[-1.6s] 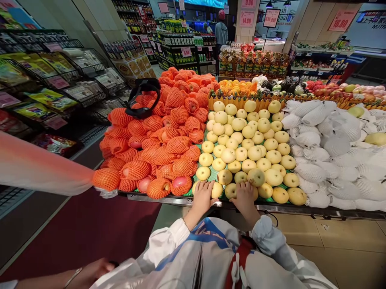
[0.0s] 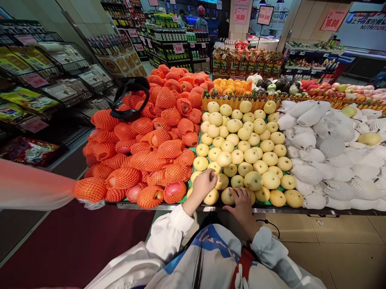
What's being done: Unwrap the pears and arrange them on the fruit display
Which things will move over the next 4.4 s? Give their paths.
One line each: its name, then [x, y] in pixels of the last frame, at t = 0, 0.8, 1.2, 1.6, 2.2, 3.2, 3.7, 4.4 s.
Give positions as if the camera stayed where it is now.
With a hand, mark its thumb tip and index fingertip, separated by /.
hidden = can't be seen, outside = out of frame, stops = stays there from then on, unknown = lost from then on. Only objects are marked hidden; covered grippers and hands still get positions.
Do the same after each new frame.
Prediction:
pale yellow pear: [221, 181] [215, 167] [209, 163] [212, 170] [198, 142] [214, 151] stops
pale yellow pear: [230, 169] [227, 158] [225, 159] hidden hidden [225, 155] stops
left hand: [215, 177]/[215, 175] [218, 171]/[213, 163] [206, 164]/[211, 161] [218, 177]/[209, 164] [204, 145]/[193, 135] [214, 157]/[219, 147] unknown
right hand: [228, 201]/[228, 189] [227, 166]/[226, 150] [224, 166]/[225, 151] [221, 163]/[215, 155] [214, 161]/[212, 154] [222, 164]/[215, 158] [223, 164]/[230, 153] [227, 166]/[226, 153]

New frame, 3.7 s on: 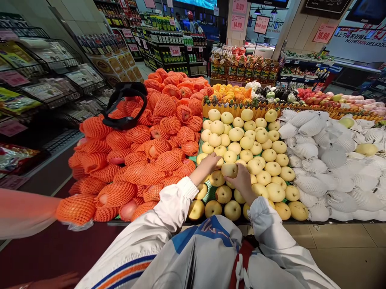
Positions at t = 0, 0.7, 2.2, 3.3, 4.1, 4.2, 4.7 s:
right hand: [226, 177]/[234, 165] [231, 179]/[230, 165] [264, 242]/[261, 228] [258, 241]/[253, 229] [251, 235]/[247, 225] [252, 235]/[248, 226] [252, 237]/[250, 227]

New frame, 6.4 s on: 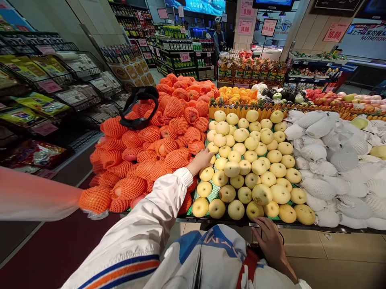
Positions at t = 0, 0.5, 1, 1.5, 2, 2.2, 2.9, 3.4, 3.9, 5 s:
left hand: [210, 165]/[214, 155] [211, 152]/[210, 146] [215, 133]/[213, 132] [215, 132]/[214, 131] [241, 180]/[243, 177] [246, 197]/[246, 194] [239, 222]/[238, 206] [239, 222]/[237, 205] [214, 217]/[218, 205] [201, 221]/[201, 202]
right hand: [255, 226]/[252, 219] [255, 228]/[252, 221] [266, 235]/[264, 227] [261, 233]/[257, 224] [258, 249]/[255, 239] [265, 265]/[261, 254] [255, 226]/[263, 215] [249, 219]/[261, 215] [254, 228]/[264, 212] [224, 235]/[223, 226]

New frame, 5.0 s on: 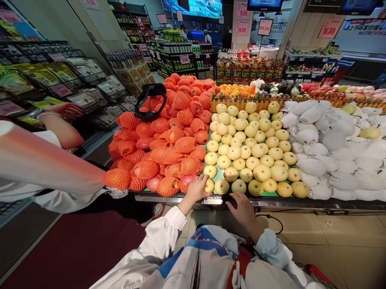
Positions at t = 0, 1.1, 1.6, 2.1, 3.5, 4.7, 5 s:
left hand: [209, 194]/[208, 179] [213, 189]/[208, 177] [211, 193]/[207, 179] [208, 193]/[209, 178] [185, 180]/[183, 174] [179, 175]/[171, 172] [179, 175]/[170, 172]
right hand: [229, 201]/[228, 196] [250, 215]/[248, 209] [249, 216]/[246, 210] [249, 214]/[247, 210] [270, 175]/[278, 167] [279, 181]/[281, 166] [278, 181]/[277, 165]

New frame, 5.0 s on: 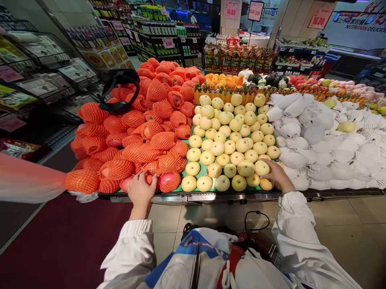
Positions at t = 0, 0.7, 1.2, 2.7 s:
left hand: [155, 174]/[146, 170] [156, 174]/[147, 170] [152, 174]/[147, 172] [150, 184]/[155, 174]
right hand: [260, 176]/[260, 160] [261, 176]/[272, 170] [257, 173]/[267, 162] [195, 188]/[200, 179]

